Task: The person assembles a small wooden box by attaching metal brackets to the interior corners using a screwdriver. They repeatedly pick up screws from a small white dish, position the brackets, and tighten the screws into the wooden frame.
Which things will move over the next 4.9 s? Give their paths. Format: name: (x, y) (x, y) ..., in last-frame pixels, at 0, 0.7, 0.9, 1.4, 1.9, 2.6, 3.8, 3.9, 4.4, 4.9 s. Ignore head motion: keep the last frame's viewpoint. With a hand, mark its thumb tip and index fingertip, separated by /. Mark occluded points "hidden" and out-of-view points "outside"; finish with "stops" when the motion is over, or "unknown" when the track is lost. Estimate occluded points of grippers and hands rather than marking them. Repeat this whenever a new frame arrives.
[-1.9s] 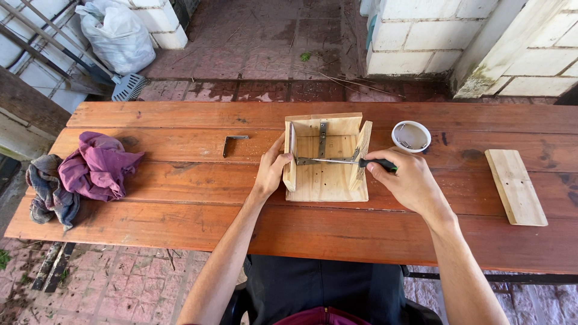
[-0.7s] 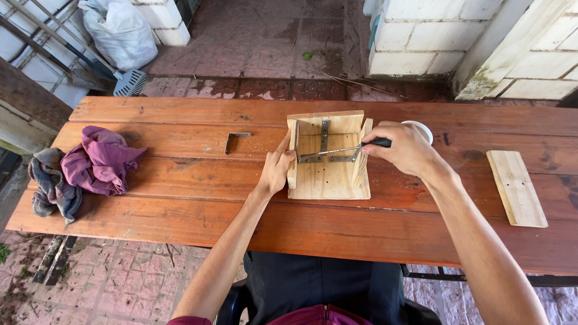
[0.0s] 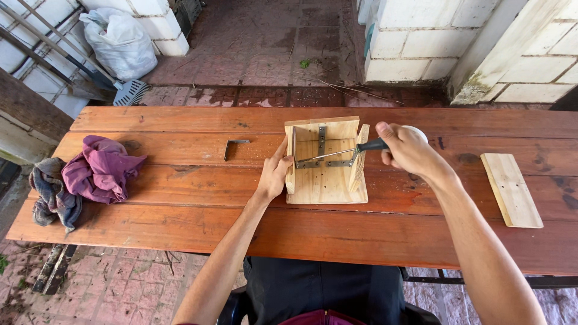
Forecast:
right hand: (381, 124)/(380, 145) (374, 146)/(374, 141) (371, 137)/(372, 143) (369, 152)/(369, 144) (372, 136)/(372, 136) (372, 150)/(370, 144) (376, 140)/(375, 144) (376, 137)/(375, 144) (370, 129)/(375, 150) (374, 146)/(374, 147)

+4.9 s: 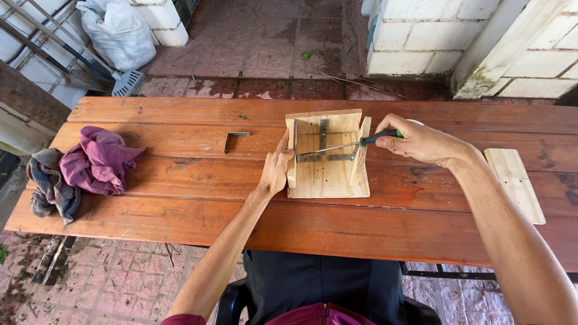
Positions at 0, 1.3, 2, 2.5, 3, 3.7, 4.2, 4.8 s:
right hand: (378, 140)/(378, 141) (371, 141)/(372, 138) (366, 132)/(368, 139) (363, 137)/(362, 128) (367, 141)/(368, 128) (361, 137)/(360, 127) (365, 141)/(364, 131) (366, 141)/(363, 137)

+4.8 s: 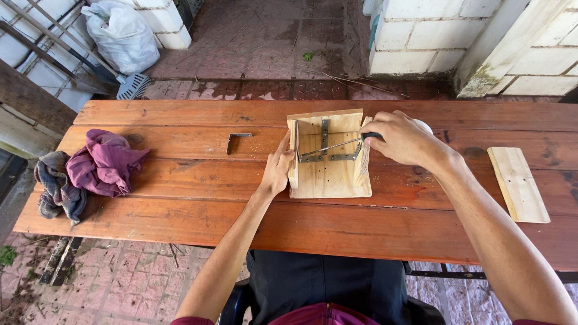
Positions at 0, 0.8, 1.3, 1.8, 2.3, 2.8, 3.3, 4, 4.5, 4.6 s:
screwdriver with black and green handle: (359, 138) (358, 137) (357, 140) (356, 135) (354, 142) (356, 140) (409, 141) (402, 168) stops
right hand: (367, 140)/(364, 137) (365, 143)/(364, 137) (364, 144)/(362, 134) (364, 136)/(359, 130) (363, 141)/(359, 140) (365, 145)/(363, 141) (405, 157)/(412, 147) (331, 145)/(331, 145) (312, 162)/(311, 161) (312, 163)/(312, 162)

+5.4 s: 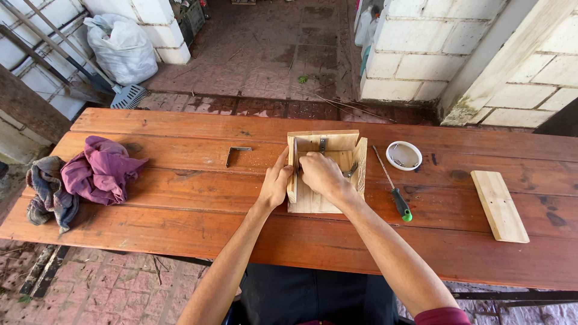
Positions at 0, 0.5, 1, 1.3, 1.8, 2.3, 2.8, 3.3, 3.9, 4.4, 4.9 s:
left hand: (290, 170)/(293, 148) (290, 170)/(292, 148) (290, 169)/(293, 148) (290, 169)/(292, 147) (290, 168)/(292, 145) (294, 167)/(297, 145) (290, 167)/(298, 148) (290, 167)/(296, 148) (289, 166)/(291, 145) (293, 168)/(290, 147) (280, 161)/(287, 160)
right hand: (309, 177)/(305, 174) (310, 177)/(305, 175) (311, 174)/(305, 168) (309, 174)/(302, 167) (311, 174)/(308, 168) (404, 154)/(399, 150) (409, 161)/(397, 157) (400, 161)/(396, 161) (360, 193)/(361, 179) (286, 198)/(296, 172) (298, 206)/(305, 181)

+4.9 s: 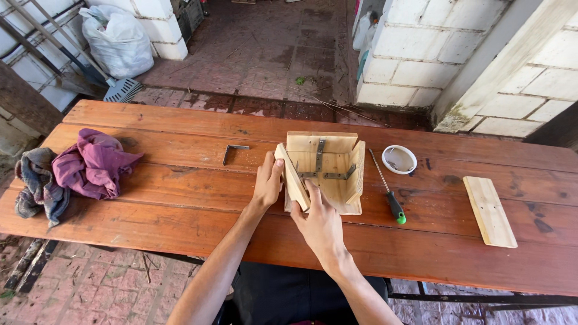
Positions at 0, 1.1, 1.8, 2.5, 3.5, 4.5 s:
screwdriver with black and green handle: (387, 189) (387, 189) (387, 189) (387, 189) (412, 169) (347, 146)
short wooden side panel: (293, 178) (503, 211) (479, 214) (480, 205) (473, 209) (473, 209)
left hand: (279, 160)/(286, 160) (296, 167)/(292, 159) (301, 170)/(295, 161) (303, 169)/(297, 160) (300, 183)/(305, 162) (299, 188)/(307, 167)
right hand: (296, 205)/(304, 181) (468, 221)/(498, 212) (454, 218)/(468, 208) (461, 206)/(499, 200) (419, 188)/(428, 178) (344, 138)/(358, 112)

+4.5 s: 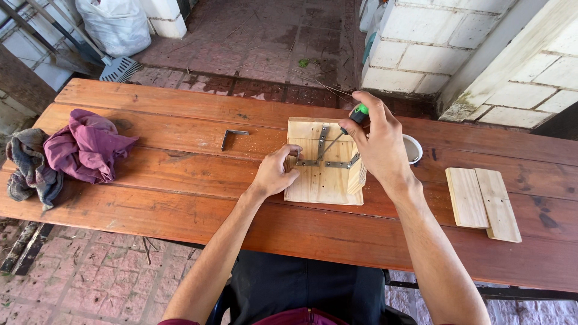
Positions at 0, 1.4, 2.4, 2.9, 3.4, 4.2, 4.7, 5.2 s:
screwdriver with black and green handle: (344, 131) (299, 115) (327, 129) stops
right hand: (341, 122)/(356, 95) (297, 96)/(293, 100) (344, 90)/(331, 105) (340, 86)/(322, 102) (333, 87)/(314, 107) (327, 91)/(325, 98) (331, 89)/(326, 95) (335, 87)/(322, 98)

